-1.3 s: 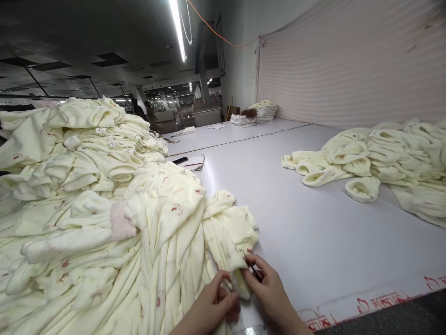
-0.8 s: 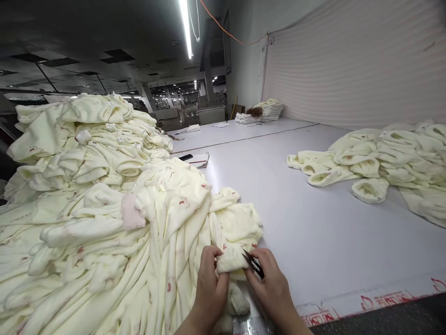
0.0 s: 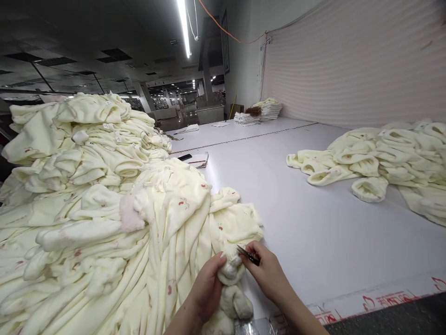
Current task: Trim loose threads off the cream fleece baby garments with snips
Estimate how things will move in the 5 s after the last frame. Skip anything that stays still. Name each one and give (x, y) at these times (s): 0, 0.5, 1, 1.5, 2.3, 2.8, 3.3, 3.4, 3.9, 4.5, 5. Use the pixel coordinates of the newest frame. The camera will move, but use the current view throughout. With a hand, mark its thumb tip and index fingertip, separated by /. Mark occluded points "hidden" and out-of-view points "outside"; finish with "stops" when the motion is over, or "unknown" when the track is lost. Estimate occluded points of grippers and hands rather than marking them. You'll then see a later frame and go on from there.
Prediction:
black thread snips: (249, 256) (250, 264) (261, 233) (248, 238) (253, 248) (259, 222) (250, 226) (257, 224) (268, 248) (258, 268) (258, 268)
cream fleece baby garment: (206, 233) (205, 232) (204, 228) (204, 229) (204, 232) (204, 230) (204, 229) (204, 229) (206, 235) (206, 243) (204, 243)
left hand: (227, 255)/(235, 256) (231, 257)/(239, 262) (245, 266)/(236, 254) (236, 255)/(237, 252) (225, 260)/(229, 257) (230, 285)/(231, 280) (241, 242)/(239, 238) (238, 237)/(237, 238) (252, 322)/(246, 304) (236, 260)/(232, 267) (232, 263)/(241, 261)
right hand: (243, 256)/(247, 260) (244, 262)/(240, 260) (260, 236)/(252, 231) (249, 239)/(249, 241) (252, 253)/(249, 253) (250, 225)/(253, 225) (246, 230)/(247, 227) (247, 227)/(249, 223) (261, 244)/(255, 243) (250, 265)/(256, 267) (248, 269)/(246, 264)

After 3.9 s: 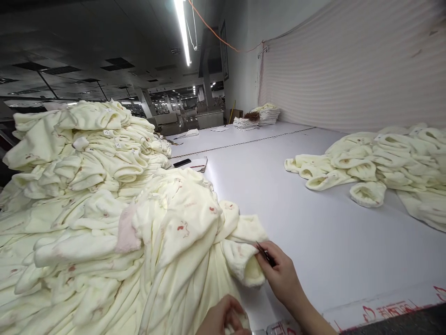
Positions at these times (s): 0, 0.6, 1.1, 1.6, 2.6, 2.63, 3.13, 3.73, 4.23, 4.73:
black thread snips: (266, 255) (255, 276) (255, 277) (260, 268) (267, 251) (265, 252) (266, 261) (263, 269) (264, 269) (260, 258)
cream fleece baby garment: (203, 242) (202, 250) (201, 250) (201, 251) (203, 247) (203, 247) (200, 251) (200, 251) (200, 252) (197, 243)
left hand: (250, 334)/(244, 314) (232, 269)/(229, 276) (228, 271)/(238, 269) (223, 280)/(227, 277) (248, 274)/(243, 263) (250, 280)/(245, 266) (245, 276)/(239, 267) (238, 264)/(241, 266) (229, 259)/(234, 253) (232, 243)/(231, 234)
right hand: (258, 252)/(252, 250) (248, 274)/(253, 276) (244, 277)/(243, 272) (251, 268)/(248, 266) (258, 249)/(254, 246) (257, 249)/(253, 246) (252, 268)/(246, 258) (253, 266)/(254, 267) (258, 268)/(250, 263) unknown

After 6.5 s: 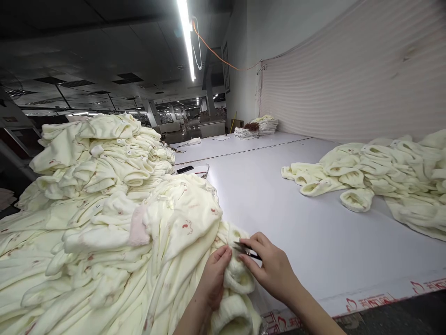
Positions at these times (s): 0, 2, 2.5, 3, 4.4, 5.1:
black thread snips: (247, 250) (240, 234) (235, 277) (183, 266) (256, 262) (249, 292)
cream fleece baby garment: (199, 245) (190, 249) (195, 253) (191, 249) (189, 273) (185, 273)
left hand: (233, 248)/(239, 244) (208, 300)/(212, 283) (188, 278)/(164, 257) (175, 294)/(181, 282) (225, 297)/(232, 299) (218, 294)/(228, 290)
right hand: (244, 254)/(239, 241) (227, 237)/(227, 227) (227, 279)/(225, 260) (186, 268)/(185, 259) (243, 261)/(245, 264) (249, 295)/(242, 283)

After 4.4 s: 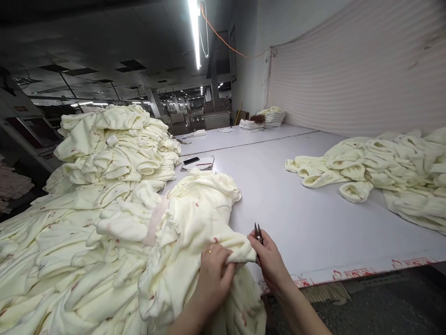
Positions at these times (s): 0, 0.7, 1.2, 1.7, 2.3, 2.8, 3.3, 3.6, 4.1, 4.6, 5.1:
black thread snips: (259, 235) (252, 255) (241, 235) (228, 184) (242, 199) (236, 199) (231, 201) (237, 196) (235, 192) (216, 197) (195, 235)
cream fleece baby garment: (203, 242) (201, 241) (195, 235) (200, 222) (207, 208) (206, 208) (203, 212) (200, 209) (198, 215) (196, 224) (191, 216)
left hand: (233, 260)/(239, 261) (228, 256)/(236, 254) (205, 274)/(211, 270) unknown
right hand: (248, 234)/(250, 238) (253, 257)/(247, 250) (235, 235)/(231, 233) (222, 186)/(224, 184) (233, 198)/(234, 196) (228, 197)/(228, 196) (226, 200)/(224, 199) (226, 199)/(233, 201) (225, 191)/(226, 193) (210, 200)/(210, 195) (186, 237)/(183, 238)

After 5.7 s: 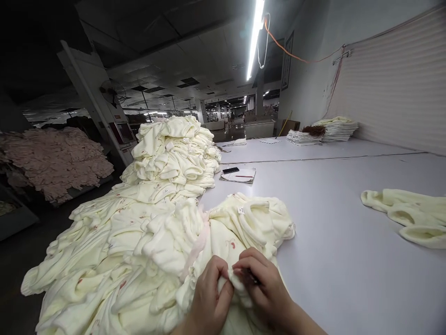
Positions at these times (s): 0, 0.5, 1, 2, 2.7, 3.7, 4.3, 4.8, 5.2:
black thread snips: (247, 275) (255, 279) (262, 277) (283, 223) (305, 240) (284, 242) (300, 259) (299, 269) (303, 271)
cream fleece baby garment: (242, 245) (244, 244) (246, 249) (246, 259) (253, 248) stops
left hand: (226, 280)/(227, 285) (233, 284)/(231, 289) (229, 281)/(228, 287) unknown
right hand: (242, 273)/(236, 275) (247, 275)/(246, 281) (255, 284)/(250, 275) (273, 223)/(270, 221) (289, 236)/(286, 239) (279, 241)/(271, 234) (295, 257)/(285, 253) (290, 265)/(281, 259) (293, 267)/(285, 265)

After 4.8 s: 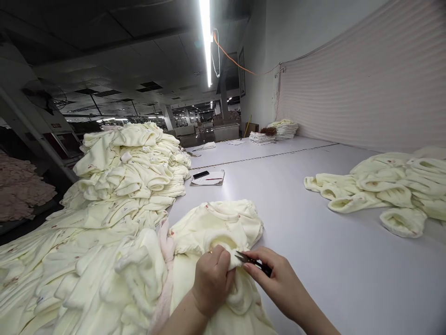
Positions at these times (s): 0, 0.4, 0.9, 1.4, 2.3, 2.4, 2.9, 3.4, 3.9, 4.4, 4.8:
black thread snips: (254, 263) (257, 264) (251, 255) (225, 250) (249, 211) (247, 211) (259, 240) (251, 246) (263, 272) (256, 235) (270, 253)
cream fleece baby garment: (217, 254) (217, 254) (219, 256) (214, 258) (213, 258) (216, 259) (220, 267) (218, 280) (224, 263) (223, 262) (221, 271)
left hand: (227, 261)/(230, 269) (230, 262)/(233, 267) (230, 261)/(234, 263) (217, 203)/(217, 205) (217, 297)/(227, 283) outside (206, 305)/(202, 320) unknown
right hand: (246, 262)/(239, 258) (249, 263)/(243, 263) (243, 251)/(242, 250) (220, 255)/(225, 252) (241, 210)/(240, 214) (241, 211)/(240, 215) (247, 241)/(251, 245) (242, 242)/(244, 243) (252, 265)/(249, 267) (248, 237)/(248, 242) (262, 257)/(260, 259)

